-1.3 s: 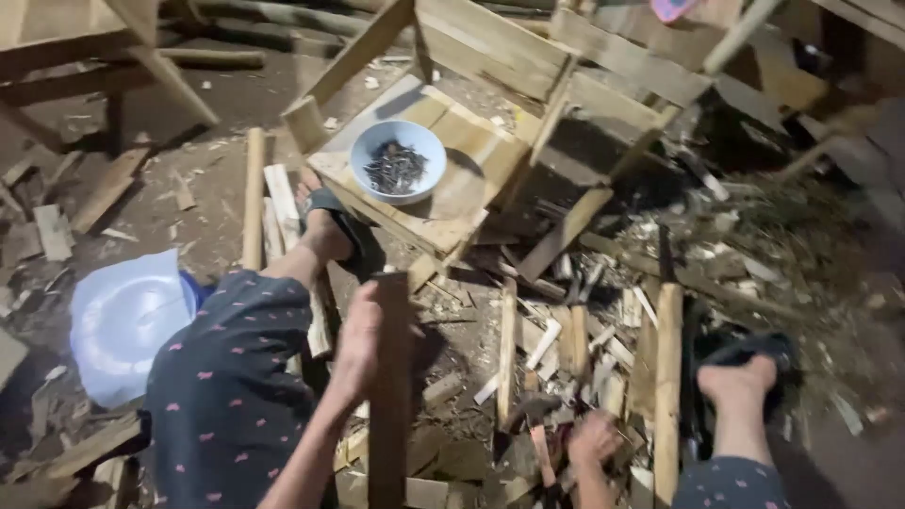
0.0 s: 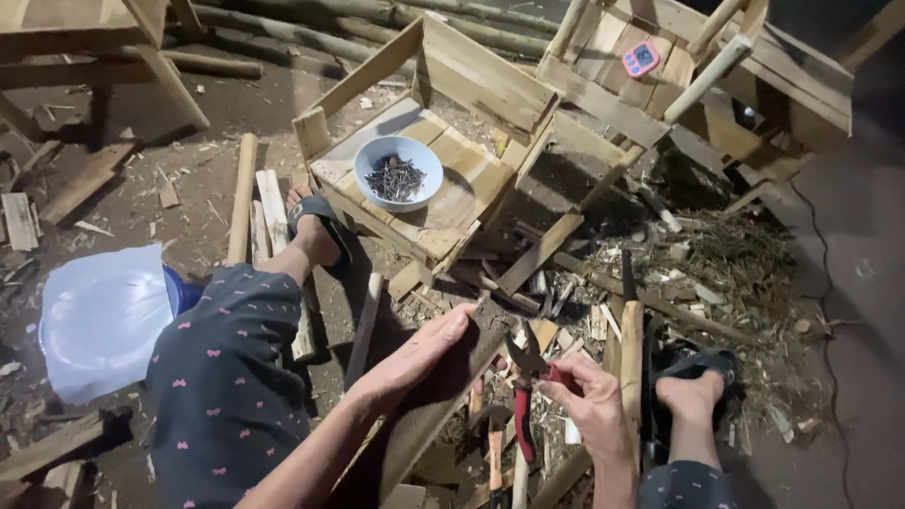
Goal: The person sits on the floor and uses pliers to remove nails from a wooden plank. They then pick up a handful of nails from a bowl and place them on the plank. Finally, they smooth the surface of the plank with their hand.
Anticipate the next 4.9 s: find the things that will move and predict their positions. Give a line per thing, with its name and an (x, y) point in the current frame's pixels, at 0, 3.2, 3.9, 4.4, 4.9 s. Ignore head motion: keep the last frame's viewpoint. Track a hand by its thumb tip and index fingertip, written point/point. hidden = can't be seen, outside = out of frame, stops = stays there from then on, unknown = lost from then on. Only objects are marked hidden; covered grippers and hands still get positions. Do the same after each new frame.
flat brown wooden plank: (424, 410) (417, 411) (439, 418) stops
red-handled pliers: (529, 379) (575, 372) (563, 351) (561, 348) (542, 359)
left hand: (460, 320)/(477, 308) (490, 320)/(515, 335) (495, 320)/(521, 322) (497, 323)/(522, 326) (498, 325)/(513, 313)
right hand: (539, 386)/(537, 373) (700, 353)/(691, 356) (573, 366)/(588, 336) (576, 366)/(589, 333) (547, 375)/(549, 374)

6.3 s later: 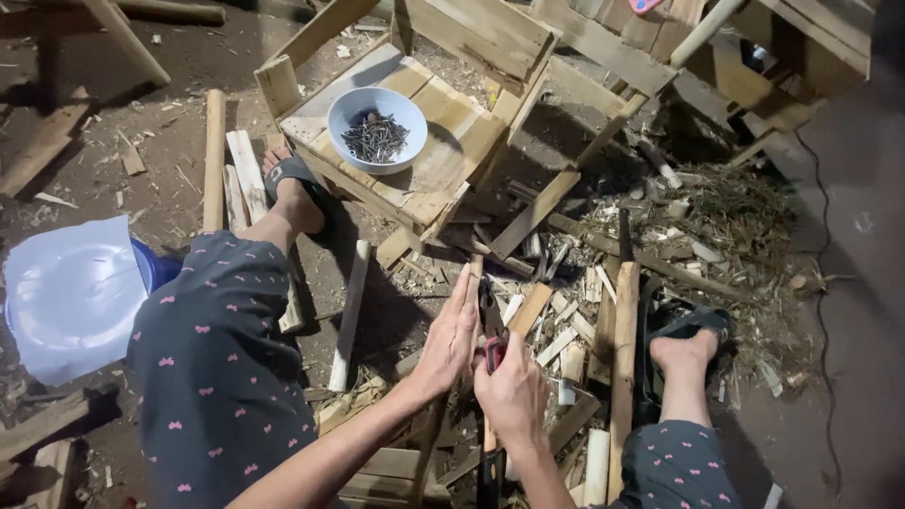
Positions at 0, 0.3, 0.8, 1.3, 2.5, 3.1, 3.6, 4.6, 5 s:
flat brown wooden plank: (436, 413) (443, 392) (429, 418) (430, 425) (456, 415) (432, 415) (438, 411) (428, 421) (428, 421)
red-handled pliers: (492, 339) (511, 360) (502, 363) (495, 358) (495, 351) (567, 342) (525, 361) (497, 393) (516, 417)
left hand: (470, 308)/(476, 268) (451, 288)/(493, 338) (472, 314)/(487, 275) (480, 323)/(485, 281) (468, 309)/(485, 300) (415, 321)/(430, 333) (438, 321)/(430, 315) (399, 185)/(394, 185) (421, 341)/(407, 316)
right hand: (485, 358)/(493, 355) (505, 360)/(485, 366) (490, 386)/(509, 345) (482, 376)/(493, 347) (497, 360)/(493, 351) (549, 352)/(549, 345) (514, 378)/(508, 365) (479, 400)/(472, 376) (515, 402)/(516, 388)

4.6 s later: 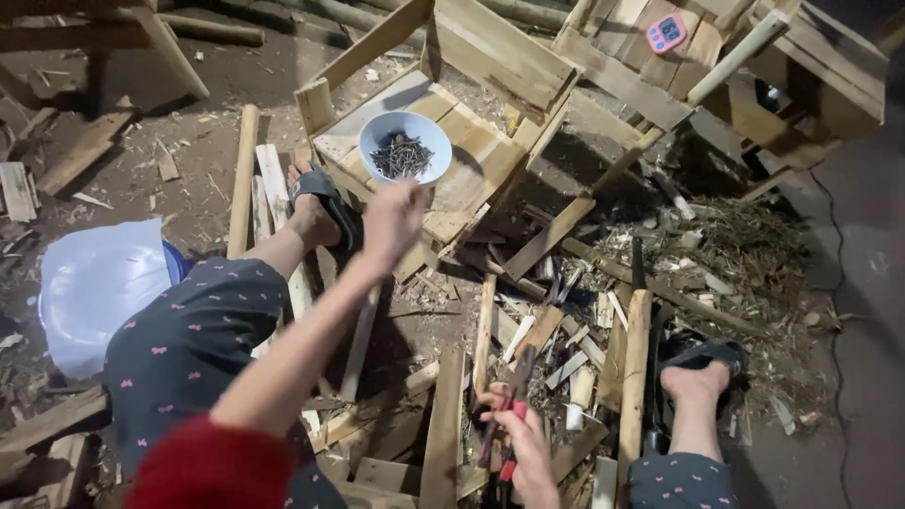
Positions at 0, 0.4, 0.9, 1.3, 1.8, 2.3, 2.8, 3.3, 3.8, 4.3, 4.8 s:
flat brown wooden plank: (443, 431) (443, 431) (477, 373) (517, 387) (467, 325) (427, 351) stops
red-handled pliers: (515, 403) (529, 427) (522, 432) (530, 416) (526, 394) (557, 406) (548, 404) (538, 402) stops
pale round wooden stick: (359, 342) (359, 342) (359, 342) (359, 342) (359, 342) (359, 342) (359, 342) (362, 306) stops
split tan wooden stick: (484, 336) (484, 336) (484, 336) (484, 336) (484, 336) (484, 336) (484, 336) (484, 336) (484, 336) (503, 324) (508, 329)
left hand: (427, 198)/(424, 197) (439, 349)/(426, 324) (477, 384)/(486, 373) (498, 414)/(505, 409) (459, 360)/(452, 321) (421, 362)/(422, 331) (407, 347)/(422, 323) (359, 340)/(343, 323) (358, 338)/(350, 325) (358, 347)/(350, 323) (358, 347)/(350, 324)
right hand: (497, 408)/(490, 385) (528, 414)/(530, 400) (529, 412)/(527, 407) (517, 416)/(517, 415) (674, 361)/(656, 352) (545, 411)/(561, 406) (505, 379)/(529, 363) (467, 383)/(508, 346) (471, 374)/(504, 349) (486, 377)/(514, 355) (478, 386)/(507, 354)

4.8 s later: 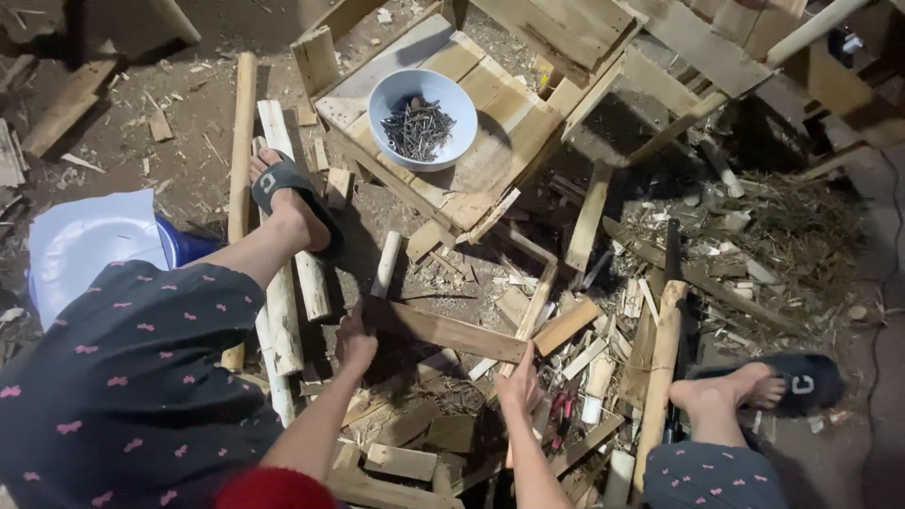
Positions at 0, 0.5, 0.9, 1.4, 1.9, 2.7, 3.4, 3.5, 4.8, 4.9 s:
claw hammer: (509, 450) (509, 450) (509, 450) (509, 450) (509, 450) (509, 450) (521, 408) (519, 407) (551, 401) (551, 401)
left hand: (369, 330)/(361, 305) (367, 331)/(363, 307) (369, 326)/(355, 303) (368, 327)/(358, 305) (365, 328)/(358, 308) (372, 319)/(357, 310) (363, 357)/(348, 343) (361, 355)/(350, 342) (353, 297)/(362, 308) (352, 296)/(362, 308)
right hand: (495, 374)/(528, 342) (498, 378)/(526, 343) (536, 383)/(556, 371) (581, 414)/(595, 412) (511, 370)/(522, 355) (515, 367)/(521, 354) (514, 399)/(528, 409) (507, 407)/(526, 412) (511, 363)/(525, 347) (513, 360)/(525, 345)

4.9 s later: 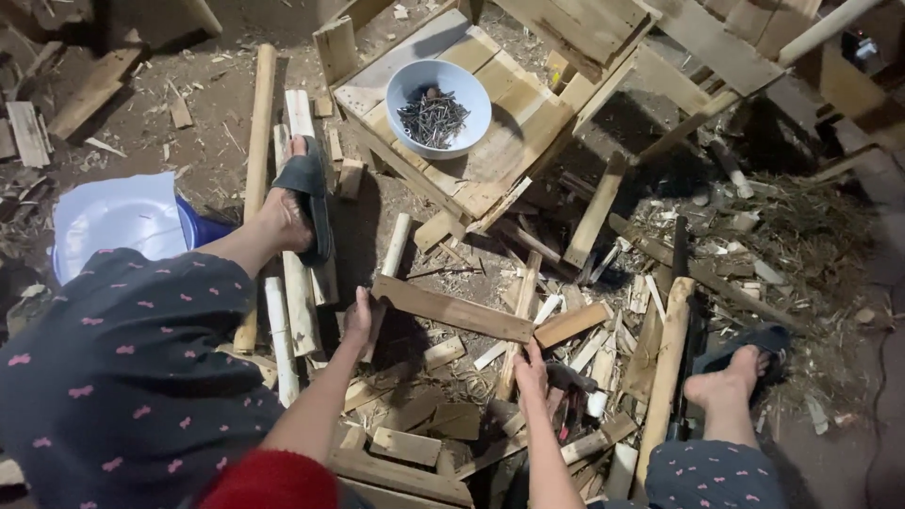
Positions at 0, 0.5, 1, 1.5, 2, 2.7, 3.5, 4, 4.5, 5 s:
left hand: (361, 283)/(370, 296) (382, 335)/(369, 308) (374, 339)/(369, 307) (372, 329)/(361, 332) (372, 308)/(356, 284) (384, 299)/(369, 285) (386, 300)/(372, 286) (385, 321)/(365, 293) (372, 342)/(363, 326) (370, 342)/(363, 324)
right hand: (518, 352)/(530, 337) (508, 373)/(521, 368) (504, 376)/(515, 371) (525, 376)/(524, 375) (512, 358)/(534, 348) (505, 353)/(518, 350) (509, 355)/(520, 346) (506, 350)/(524, 340) (518, 353)/(521, 355) (497, 375)/(512, 373)

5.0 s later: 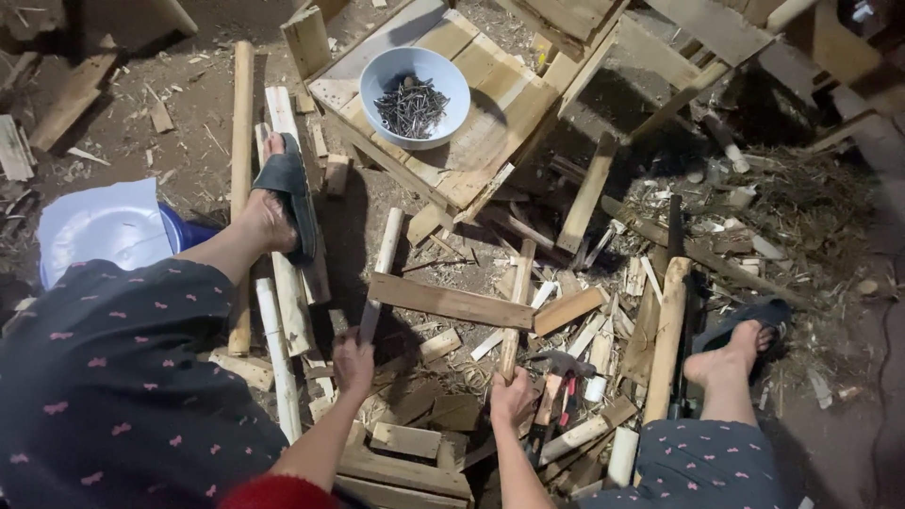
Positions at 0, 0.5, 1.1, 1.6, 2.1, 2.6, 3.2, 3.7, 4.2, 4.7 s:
split tan wooden stick: (516, 304) (515, 304) (517, 308) (514, 323) stops
left hand: (366, 345)/(359, 328) (378, 335)/(360, 299) (399, 337)/(384, 289) (397, 336)/(384, 289) (375, 333)/(356, 296) (342, 339)/(324, 329) (396, 118)/(403, 120) (415, 115)/(416, 120) (425, 125)/(426, 121) (421, 129)/(423, 125)
right hand: (497, 374)/(512, 371) (498, 375)/(511, 372) (503, 377)/(511, 373) (528, 374)/(532, 379) (545, 394)/(560, 398) (556, 386)/(568, 390) (764, 341)/(739, 335) (756, 336)/(730, 334) (752, 333)/(724, 330) (745, 331)/(719, 324)

